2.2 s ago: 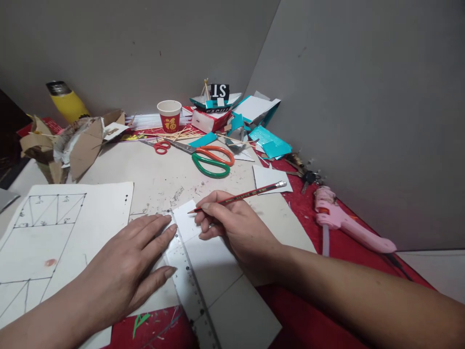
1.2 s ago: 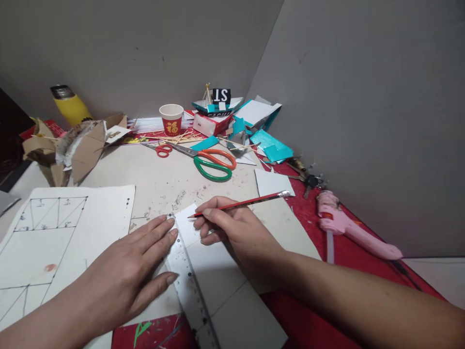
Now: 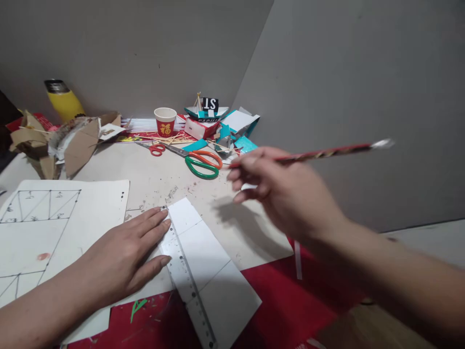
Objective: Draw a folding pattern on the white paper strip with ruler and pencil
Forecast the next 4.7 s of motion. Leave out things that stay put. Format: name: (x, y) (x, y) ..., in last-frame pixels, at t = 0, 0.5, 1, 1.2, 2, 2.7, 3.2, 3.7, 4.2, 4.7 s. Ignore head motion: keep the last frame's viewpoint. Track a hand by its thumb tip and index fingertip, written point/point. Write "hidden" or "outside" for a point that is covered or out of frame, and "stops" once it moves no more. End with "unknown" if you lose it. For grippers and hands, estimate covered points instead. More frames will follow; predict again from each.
red pencil: (305, 156) (216, 202) (211, 203) (212, 201) (213, 202) (207, 205) (207, 205) (208, 202) stops
right hand: (231, 163)/(231, 170) (177, 204)/(184, 209) (179, 207)/(179, 206) (182, 204)/(182, 203) (182, 206)/(184, 208) (179, 208)/(180, 211) (178, 208)/(179, 211) (179, 209)/(182, 212) (182, 212)/(186, 215) (184, 215)/(187, 220)

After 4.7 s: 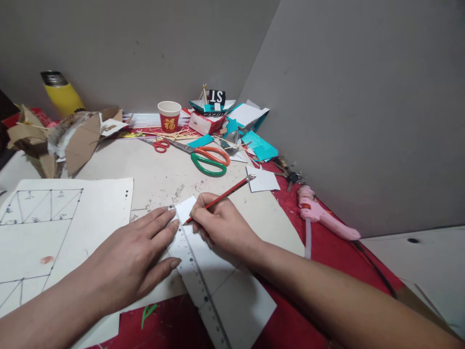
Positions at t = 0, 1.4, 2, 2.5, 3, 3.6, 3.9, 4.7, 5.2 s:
red pencil: (218, 200) (220, 199) (219, 204) (217, 203) (213, 204) (235, 202) (250, 210) (198, 277) (261, 231)
clear plastic ruler: (193, 275) (191, 276) (189, 276) (188, 277) (185, 277) (184, 280) (185, 282) (177, 270) (202, 251)
left hand: (175, 258)/(182, 225) (175, 262)/(179, 228) (173, 259)/(176, 232) (174, 259)/(177, 232) (174, 261)/(177, 233) (173, 268)/(174, 239) (164, 248)/(171, 240) (148, 216)/(151, 213) (152, 218)/(152, 212)
right hand: (192, 215)/(197, 221) (196, 214)/(200, 221) (187, 207)/(187, 208) (187, 205)/(187, 209) (185, 205)/(187, 210) (194, 189)/(189, 192) (204, 184)/(203, 196) (201, 292)/(189, 283) (222, 219)/(214, 222)

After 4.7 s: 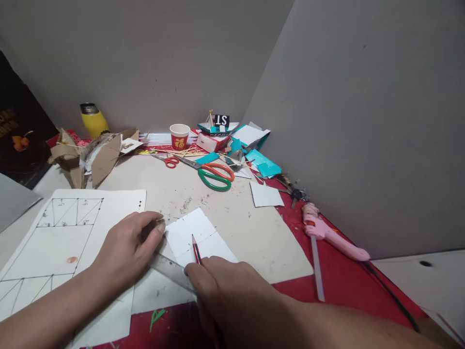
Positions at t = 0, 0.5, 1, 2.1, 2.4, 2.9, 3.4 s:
red pencil: (204, 286) (262, 242) (222, 275) (251, 219) (254, 220) (268, 212) (275, 216)
clear plastic ruler: (185, 276) (209, 260) (202, 267) (231, 228) (234, 229) (234, 226) (235, 201)
white paper strip: (207, 252) (207, 252) (207, 252) (207, 252) (220, 282) (203, 287) (185, 291)
left hand: (161, 224)/(163, 222) (164, 225)/(164, 221) (160, 224)/(165, 223) (188, 289)/(199, 269) outside/(207, 292) (202, 338)/(203, 282) (197, 315)/(190, 297)
right hand: (207, 300)/(196, 291) (227, 230)/(220, 232) (217, 272)/(207, 263) (225, 216)/(234, 224) (225, 216)/(235, 223) (225, 209)/(238, 210) (225, 207)/(239, 206)

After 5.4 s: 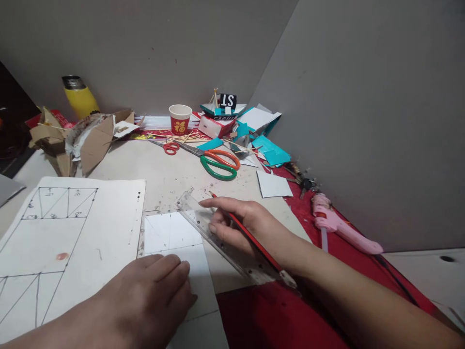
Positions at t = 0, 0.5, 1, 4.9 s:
red pencil: (249, 236) (245, 241) (256, 248) (216, 258)
clear plastic ruler: (222, 238) (219, 242) (215, 243) (190, 262)
left hand: (190, 283)/(191, 293) (163, 224)/(168, 211) (184, 208)/(193, 194) (152, 272)/(179, 245)
right hand: (212, 226)/(196, 213) (210, 235)/(194, 219) (215, 241)/(195, 221) (207, 283)/(201, 270)

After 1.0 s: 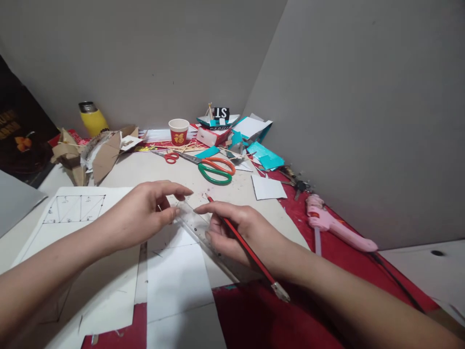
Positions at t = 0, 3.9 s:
red pencil: (243, 242) (213, 255)
clear plastic ruler: (209, 238) (189, 258)
left hand: (180, 209)/(189, 197) (155, 266)/(179, 244)
right hand: (209, 237)/(191, 220) (205, 277)/(199, 266)

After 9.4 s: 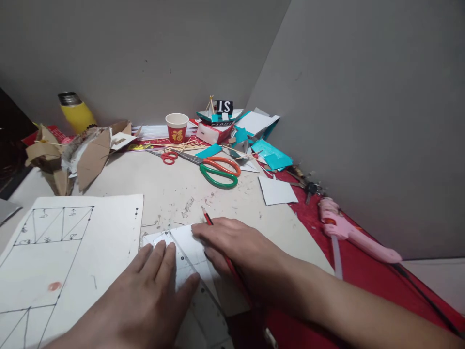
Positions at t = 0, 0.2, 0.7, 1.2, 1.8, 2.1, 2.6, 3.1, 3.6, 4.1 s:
red pencil: (231, 268) (291, 260) (223, 220) (214, 223) (212, 224) (213, 223) (227, 212) stops
clear plastic ruler: (195, 287) (196, 292) (195, 297) (197, 296) (197, 293) (197, 292) (196, 295) (195, 296) (195, 293) (196, 292)
left hand: (181, 333)/(194, 282) (174, 337)/(195, 278) (173, 333)/(196, 281) (169, 323)/(195, 277) (168, 325)/(192, 282) (169, 321)/(195, 279) (169, 320)/(199, 281) (171, 312)/(197, 275) (164, 316)/(200, 279) (162, 319)/(199, 282)
right hand: (206, 253)/(192, 245) (216, 223)/(195, 221) (182, 229)/(180, 227) (183, 229)/(183, 231) (180, 231)/(181, 233) (181, 231)/(182, 233) (194, 208)/(195, 216) stops

